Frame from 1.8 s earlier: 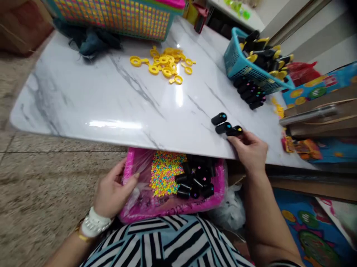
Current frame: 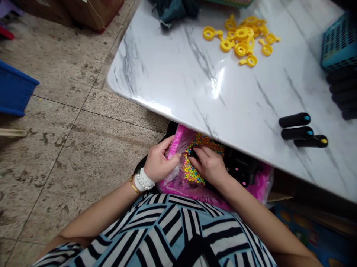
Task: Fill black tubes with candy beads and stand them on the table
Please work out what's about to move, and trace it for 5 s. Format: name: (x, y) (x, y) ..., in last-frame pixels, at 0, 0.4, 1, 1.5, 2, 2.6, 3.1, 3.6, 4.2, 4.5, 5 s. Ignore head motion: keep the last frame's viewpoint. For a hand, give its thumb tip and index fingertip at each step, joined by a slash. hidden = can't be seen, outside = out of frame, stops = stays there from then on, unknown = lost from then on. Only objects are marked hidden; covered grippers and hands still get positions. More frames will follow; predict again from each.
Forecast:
pink basket lined with plastic: (214, 169) (213, 168) (215, 168) (206, 176) (205, 171) (213, 173) (213, 169) (214, 168) (215, 168) (214, 168) (217, 171)
black tube with blue dot: (194, 154) (202, 161) (198, 165) (319, 158) (319, 151) (320, 147) stops
black tube with blue dot: hidden hidden hidden hidden hidden hidden (214, 161) (208, 158) (191, 157) (203, 164) (202, 161)
left hand: (179, 155)/(179, 137) (180, 154)/(179, 136) (180, 154)/(178, 136) (183, 150)/(176, 136) (180, 146)/(172, 132) (184, 151)/(178, 135) (180, 154)/(178, 136) stops
right hand: (192, 157)/(192, 151) (203, 164)/(200, 154) (199, 169)/(196, 161) (317, 161)/(326, 155) (315, 156)/(325, 149) (235, 179)/(234, 172) (222, 168)/(213, 155) (209, 162)/(207, 152) (191, 161)/(189, 152) (202, 168)/(201, 158) (205, 165)/(200, 157)

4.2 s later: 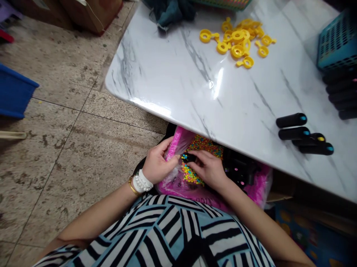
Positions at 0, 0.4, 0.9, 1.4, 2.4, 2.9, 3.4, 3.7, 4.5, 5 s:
pink basket lined with plastic: (213, 169) (212, 169) (215, 172) (214, 170) (206, 177) (205, 178) (207, 177) (209, 176) (214, 170) (214, 169)
black tube with blue dot: (190, 158) (202, 165) (201, 162) (202, 162) (265, 176) (293, 176) (333, 150) (328, 153) stops
left hand: (179, 156)/(179, 138) (179, 155)/(178, 137) (180, 155)/(178, 137) (179, 154)/(176, 137) (183, 155)/(174, 140) (184, 160)/(175, 147) (181, 154)/(172, 146) (180, 155)/(174, 149) (175, 158)/(178, 144) (175, 157)/(177, 145)
right hand: (190, 162)/(188, 153) (201, 169)/(199, 159) (204, 166)/(199, 158) (204, 166)/(199, 158) (261, 178)/(277, 171) (284, 181)/(296, 174) (326, 159)/(334, 155) (247, 186)/(252, 173) (194, 168)/(189, 160) (195, 172)/(192, 164)

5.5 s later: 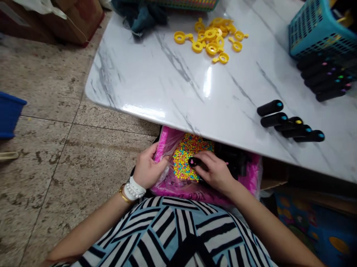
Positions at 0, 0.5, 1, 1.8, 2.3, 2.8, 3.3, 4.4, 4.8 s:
pink basket lined with plastic: (206, 166) (202, 163) (207, 169) (203, 170) (206, 170) (214, 169) (317, 167) stops
black tube with blue dot: (270, 108) (270, 108) (270, 108) (270, 108) (270, 108) (270, 108) (270, 108) (294, 79) hidden
black tube with blue dot: (274, 120) (274, 120) (274, 120) (274, 120) (274, 120) (274, 120) (274, 120) (287, 90) hidden
black tube with yellow dot: (289, 124) (289, 124) (289, 124) (289, 124) (289, 124) (289, 124) (289, 124) (304, 89) hidden
black tube with blue dot: (297, 131) (297, 131) (297, 131) (297, 131) (297, 131) (297, 131) (297, 131) (311, 92) hidden
black tube with blue dot: (310, 136) (310, 136) (310, 136) (310, 136) (310, 136) (310, 136) (310, 136) (313, 99) hidden
black tube with pink dot: (195, 162) (193, 159) (256, 138) (226, 153) (243, 145) (265, 129) (266, 128) (289, 98) hidden
left hand: (168, 157)/(168, 146) (167, 158)/(165, 141) (170, 157)/(165, 147) (169, 156)/(166, 146) (170, 155)/(164, 147) (166, 152)/(160, 142) (193, 153)/(201, 115) (286, 104)/(282, 84) (295, 87)/(290, 65)
right hand: (198, 165)/(193, 158) (192, 163)/(189, 155) (254, 143)/(266, 140) (234, 157)/(235, 149) (243, 148)/(254, 140) (268, 131)/(268, 150) (275, 146)/(331, 141) (287, 101)/(305, 97) (296, 91)/(328, 88)

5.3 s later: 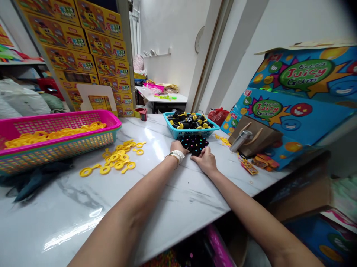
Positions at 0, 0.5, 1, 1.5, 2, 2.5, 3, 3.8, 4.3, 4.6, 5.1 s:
pink basket lined with plastic: (195, 251) (195, 251) outside outside outside outside outside outside outside stops
black tube with purple dot: hidden hidden hidden hidden outside outside outside (160, 242) outside outside (168, 232)
left hand: (187, 149)/(182, 147) (191, 246)/(186, 231) outside outside outside outside outside outside outside outside outside
right hand: (191, 158)/(203, 154) (202, 180)/(211, 182) outside outside outside outside outside (167, 252)/(165, 239) outside outside (170, 238)/(171, 222)

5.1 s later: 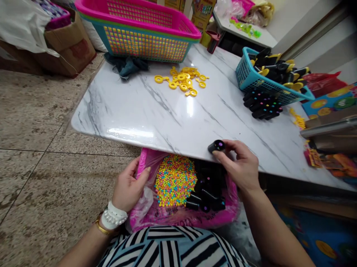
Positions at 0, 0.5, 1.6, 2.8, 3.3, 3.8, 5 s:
black tube with purple dot: (216, 147) (221, 138) stops
black tube with blue dot: hidden hidden (186, 186) (168, 201) (179, 195) (182, 192) (230, 143)
right hand: (216, 151)/(219, 144) (200, 184)/(193, 180) (186, 196)/(187, 179) (172, 202)/(163, 198) (182, 196)/(175, 189) (187, 192)/(179, 186) (200, 186)/(195, 179)

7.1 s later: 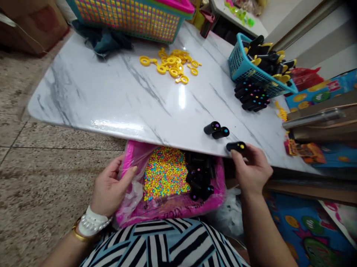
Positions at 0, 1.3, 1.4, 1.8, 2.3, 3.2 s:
pink basket lined with plastic: (172, 184) (171, 179) (170, 178) (170, 174) (170, 177) (172, 178)
black tube with yellow dot: (236, 147) (229, 136) stops
black tube with purple dot: hidden (166, 184) (165, 184) (157, 189) (178, 182) (168, 180)
right hand: (232, 151)/(239, 145) (177, 173)/(175, 161) (169, 185)/(169, 174) (158, 191)/(154, 185) (180, 186)/(176, 177) (173, 182)/(169, 175)

